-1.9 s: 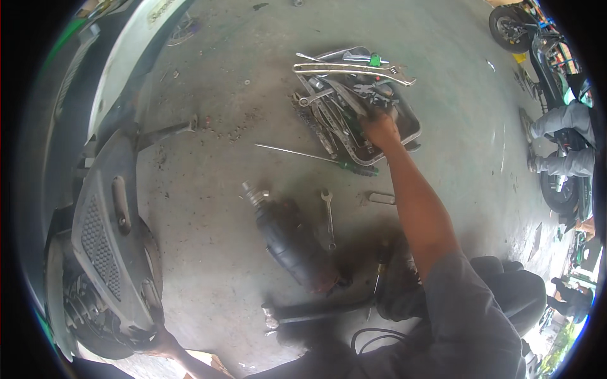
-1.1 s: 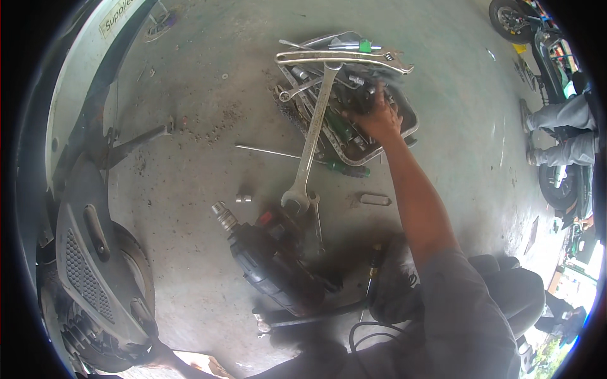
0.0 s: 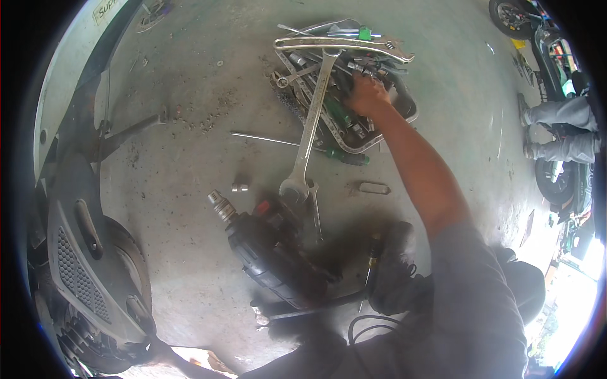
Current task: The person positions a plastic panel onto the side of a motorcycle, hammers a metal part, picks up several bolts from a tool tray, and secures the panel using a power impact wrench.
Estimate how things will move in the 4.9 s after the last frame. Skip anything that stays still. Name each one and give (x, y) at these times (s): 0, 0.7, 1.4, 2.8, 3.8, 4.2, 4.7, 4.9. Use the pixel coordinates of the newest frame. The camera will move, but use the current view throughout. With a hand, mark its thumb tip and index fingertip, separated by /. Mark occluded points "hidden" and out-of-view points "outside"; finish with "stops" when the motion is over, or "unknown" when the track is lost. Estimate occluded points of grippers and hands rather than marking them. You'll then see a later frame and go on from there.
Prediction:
large silver combination wrench: (313, 123) (313, 123) (313, 123) (313, 123) (376, 108) (347, 97) stops
gray plastic panel with honeycomb pattern: (87, 261) (86, 262) (87, 262) (88, 269) (88, 256) (89, 256) (148, 334) (142, 317)
silver adjustable wrench: (357, 45) (357, 45) (357, 45) (373, 68) (352, 62) hidden hidden hidden
hex key set in green holder: (364, 34) (364, 34) (364, 34) (344, 45) (367, 55) stops
left hand: (145, 329)/(125, 364) (142, 327)/(123, 363) (141, 326)/(121, 362) (143, 328)/(124, 359) (141, 322)/(122, 351) (144, 325)/(125, 357) (151, 315)/(124, 351) (152, 307)/(124, 337)
right hand: (342, 97)/(358, 81) (369, 72)/(367, 55) (354, 126)/(359, 111) (365, 65)/(374, 43) (377, 98)/(366, 97) (320, 147)/(301, 138) (278, 165)/(263, 150) (325, 190)/(317, 174)

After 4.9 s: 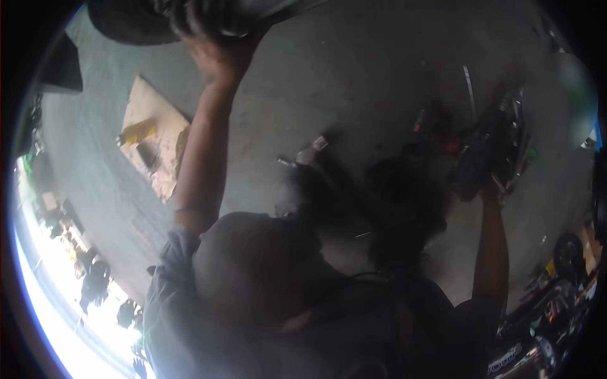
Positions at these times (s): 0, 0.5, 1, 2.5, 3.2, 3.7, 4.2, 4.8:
black and red cordless impact wrench: (479, 153) (479, 153) (479, 153) (463, 34) (421, 65) (442, 57) (458, 39) (445, 37)
gray plastic panel with honeycomb pattern: (256, 11) outside outside outside outside outside outside outside
left hand: (268, 24)/outside (291, 32)/outside (269, 35)/(191, 25) (188, 24)/(116, 37) (202, 16)/(129, 29) (206, 20)/(136, 35) (210, 24)/(131, 37) (195, 35)/(128, 53)
right hand: (451, 152)/(454, 140) (410, 210)/(410, 198) (363, 149)/(376, 141) (392, 40)/(393, 38) (418, 50)/(414, 60) (408, 38)/(404, 55) (383, 43)/(397, 32) (377, 37)/(393, 15)

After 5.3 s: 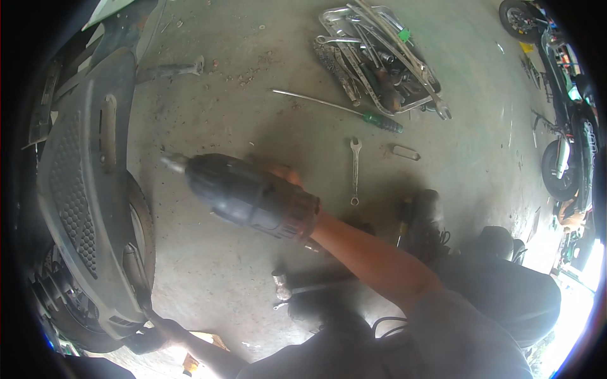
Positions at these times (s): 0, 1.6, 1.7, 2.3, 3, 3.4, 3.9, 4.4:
gray plastic panel with honeycomb pattern: (90, 199) (81, 239) (82, 236) (74, 228) (74, 247) (77, 244) (78, 251) (82, 248)
green-handled screwdriver: hidden (387, 62) (387, 62) (387, 62) (385, 36) (344, 24) stops
metal hammer: hidden hidden hidden (397, 97) (430, 33) (430, 38) stops
left hand: (140, 305)/(128, 330) (133, 307)/(87, 308) (134, 307)/(88, 309) (132, 308)/(90, 312) (128, 317)/(88, 319) (129, 313)/(88, 317) (135, 316)/(89, 319) (136, 314)/(90, 317)
right hand: (221, 200)/(210, 175) (377, 89)/(371, 67) (377, 88)/(370, 66) (377, 87)/(368, 48) (398, 47)/(389, 23) (400, 112)/(399, 110) (401, 96)/(399, 88) (386, 39)/(378, 35)

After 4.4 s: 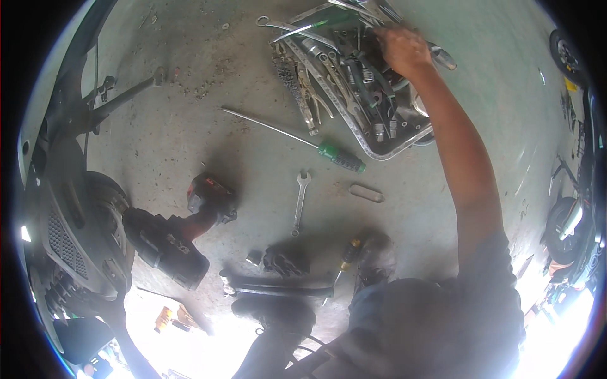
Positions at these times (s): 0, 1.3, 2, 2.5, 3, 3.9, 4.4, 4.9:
gray plastic panel with honeycomb pattern: (78, 237) (93, 246) (93, 246) (93, 246) (93, 246) (87, 267) stops
small metal bolt: hidden (212, 260) (161, 287) (162, 287) (168, 289) (110, 256) (99, 250) hidden
left hand: (118, 286)/(85, 289) (178, 302)/(172, 291) (147, 298)/(151, 284) (153, 316)/(155, 303) (161, 310)/(162, 301) (119, 290)/(106, 296) (114, 287)/(100, 294) (114, 286)/(99, 295)
right hand: (384, 42)/(376, 34) (202, 300)/(190, 289) (153, 322)/(144, 310) (156, 319)/(148, 311) (164, 312)/(156, 307) (117, 270)/(115, 263) (113, 267)/(105, 260) (110, 268)/(105, 261)

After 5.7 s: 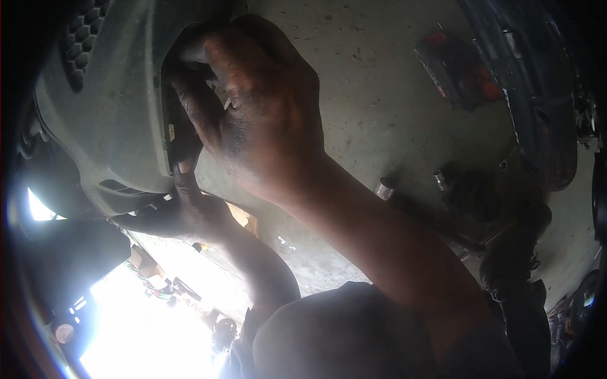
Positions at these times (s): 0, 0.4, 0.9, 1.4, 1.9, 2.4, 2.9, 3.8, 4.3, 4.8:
black and red cordless impact wrench: (526, 90) (526, 90) (526, 90) (526, 90) (526, 90) (526, 90) (485, 100) (345, 143) (335, 151) (335, 157)
gray plastic panel with honeycomb pattern: (114, 76) (119, 75) (89, 36) (104, 40) (112, 55) (103, 61) (112, 46) (104, 61) (111, 58) (108, 57)
left hand: (176, 152)/(115, 184) (181, 151)/(109, 202) (188, 159)/(110, 216) (182, 149)/(104, 198) (185, 149)/(107, 203) (182, 155)/(107, 206) (181, 156)/(111, 205) (183, 150)/(105, 212) (183, 155)/(106, 211) (182, 156)/(107, 215)
right hand: (186, 86)/(193, 62) (189, 86)/(195, 64) (332, 142)/(353, 98) (192, 87)/(192, 66) (194, 80)/(194, 60) (401, 126)/(424, 144) (420, 112)/(435, 76) (291, 166)/(282, 109) (300, 183)/(300, 113) (292, 171)/(295, 100)

